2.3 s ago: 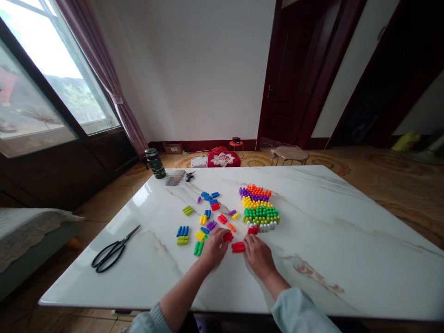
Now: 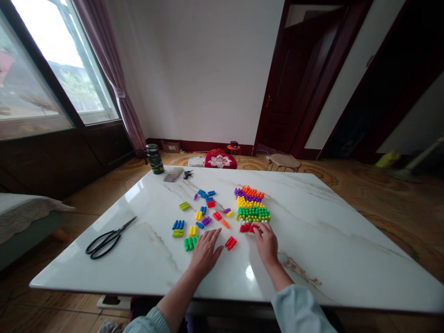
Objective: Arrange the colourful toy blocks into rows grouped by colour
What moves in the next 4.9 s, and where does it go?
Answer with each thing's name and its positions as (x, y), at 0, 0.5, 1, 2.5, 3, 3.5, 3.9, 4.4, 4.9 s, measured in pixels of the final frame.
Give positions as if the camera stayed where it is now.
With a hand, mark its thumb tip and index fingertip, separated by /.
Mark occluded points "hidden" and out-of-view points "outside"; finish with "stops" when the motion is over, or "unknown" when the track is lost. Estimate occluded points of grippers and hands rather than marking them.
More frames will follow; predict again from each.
red toy block: (230, 243) (230, 243) (230, 243) (225, 239) (223, 230) stops
green toy block: (189, 244) (189, 244) (189, 244) hidden hidden (218, 258) hidden hidden hidden
green toy block: (196, 240) (196, 240) (196, 240) (213, 235) (219, 241) (225, 245) (232, 244) (248, 232) (272, 209)
left hand: (221, 245)/(222, 229) (221, 245)/(221, 229) (221, 245)/(221, 230) (213, 239)/(212, 232) (219, 243)/(218, 243) (229, 262)/(225, 244) (214, 248)/(219, 247) (211, 234)/(214, 231) (211, 234)/(215, 231)
right hand: (256, 226)/(252, 224) (258, 231)/(261, 227) (256, 229)/(259, 225) (226, 249)/(222, 247) (225, 250)/(220, 232) (230, 247)/(224, 242) (233, 247)/(230, 241) (249, 234)/(246, 228) (277, 211)/(273, 209)

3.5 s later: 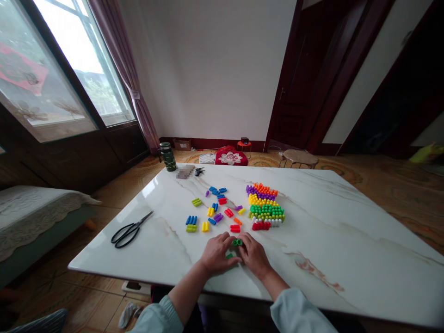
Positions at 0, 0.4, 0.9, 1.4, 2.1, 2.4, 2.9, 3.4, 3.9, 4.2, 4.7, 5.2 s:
green toy block: (230, 254) hidden hidden hidden hidden hidden (223, 245) (237, 255) (294, 215) (288, 214) (284, 211) hidden
green toy block: (237, 242) (244, 242) (260, 230) (286, 208) (281, 209) (281, 209) hidden hidden hidden hidden hidden hidden
left hand: (242, 260)/(237, 241) (226, 245)/(231, 244) (223, 231)/(226, 228) (223, 231)/(226, 228) (224, 231)/(226, 228) (225, 230)/(228, 230) (218, 227)/(221, 225) (220, 228)/(223, 228) stops
right hand: (242, 245)/(236, 239) (245, 244)/(242, 239) (262, 232)/(259, 226) (291, 210)/(287, 207) (287, 203)/(284, 206) (267, 213)/(262, 212) (224, 253)/(221, 240) (238, 259)/(235, 258) (300, 217)/(295, 213) (293, 216)/(287, 213) (294, 215)/(290, 209) (241, 244)/(236, 240)

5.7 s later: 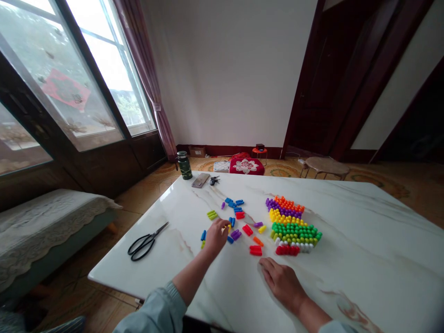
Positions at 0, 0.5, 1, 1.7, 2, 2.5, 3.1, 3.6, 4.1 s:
blue three-peg block: (204, 235) hidden hidden (220, 241) (231, 248) hidden hidden (234, 241) (234, 241)
lime green toy block: (203, 244) (203, 244) (203, 244) (219, 253) (231, 260) (233, 257) (235, 253) stops
purple toy block: (236, 235) (236, 235) (236, 235) (236, 235) (244, 240) stops
cluster of blue toy blocks: (234, 204) (238, 203) (240, 221) (240, 221) (240, 221) (240, 221) (242, 218) (248, 220) (248, 221)
left hand: (227, 228)/(231, 226) (245, 209)/(239, 198) (239, 218)/(238, 214) (219, 221)/(224, 219) (227, 228)/(231, 222) (232, 255)/(235, 241) (238, 227)/(241, 217) (241, 228)/(249, 212) (241, 221)/(248, 215)
right hand: (265, 269)/(257, 265) (265, 267)/(262, 270) (266, 267)/(261, 268) (267, 267)/(259, 264) (266, 267)/(260, 265) (267, 266)/(259, 248) (266, 266)/(257, 252) stops

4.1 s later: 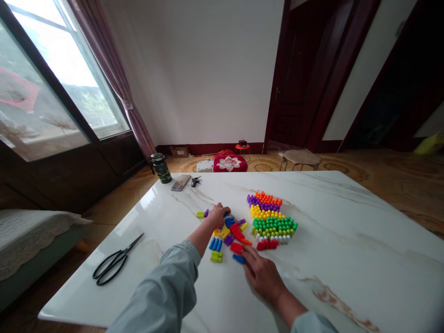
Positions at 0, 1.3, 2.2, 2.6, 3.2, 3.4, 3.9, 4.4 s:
blue three-peg block: (216, 244) (220, 251) (218, 255) hidden hidden hidden hidden hidden
lime green toy block: (216, 256) (219, 264) (219, 267) hidden hidden hidden hidden hidden
blue toy block: hidden hidden (237, 261) (235, 258) (276, 264) (278, 264) (266, 256) (266, 256)
left hand: (223, 221)/(230, 214) (224, 265)/(216, 241) (217, 260)/(222, 250) (222, 272)/(232, 254) (221, 263)/(226, 249) stops
right hand: (248, 265)/(239, 252) (229, 259)/(223, 238) (237, 251)/(236, 256) (230, 260)/(231, 252) (265, 260)/(268, 256) (277, 267)/(274, 258) (269, 256)/(276, 250) (273, 263)/(266, 253)

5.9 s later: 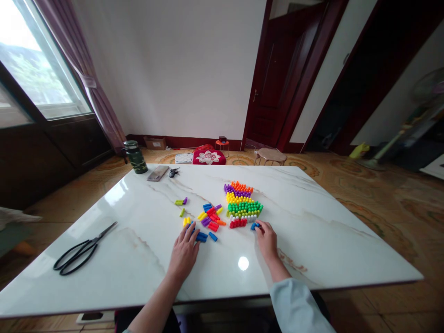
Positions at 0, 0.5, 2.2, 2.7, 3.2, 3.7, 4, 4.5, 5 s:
blue toy block: hidden hidden hidden (214, 244) (224, 240) (255, 235) (253, 229) (249, 226) (249, 227)
right hand: (258, 227)/(255, 221) (238, 241)/(238, 233) unknown

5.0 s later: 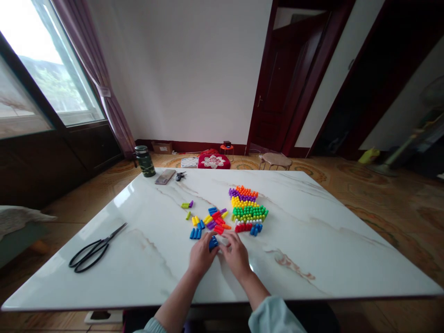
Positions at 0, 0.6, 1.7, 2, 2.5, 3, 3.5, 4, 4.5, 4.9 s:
blue three-peg block: (196, 234) (196, 234) (196, 234) (196, 234) (196, 233) (218, 239) (244, 238) (266, 233) stops
blue toy block: (213, 243) (230, 238) (246, 231) stops
left hand: (215, 248)/(218, 234) (214, 247)/(217, 234) (215, 246)/(216, 234) (209, 237)/(210, 232) (199, 234)/(198, 228) (214, 239)/(218, 236) (214, 237)/(217, 238) (216, 237)/(218, 241) (209, 238)/(214, 233) (204, 239)/(209, 228)
right hand: (227, 244)/(223, 236) (235, 239)/(233, 237) (248, 236)/(245, 230) (223, 241)/(216, 235) (217, 249)/(212, 242) (219, 242)/(217, 237) (247, 240)/(247, 236) (270, 233)/(268, 231) (260, 236)/(258, 232) (208, 247)/(204, 244)

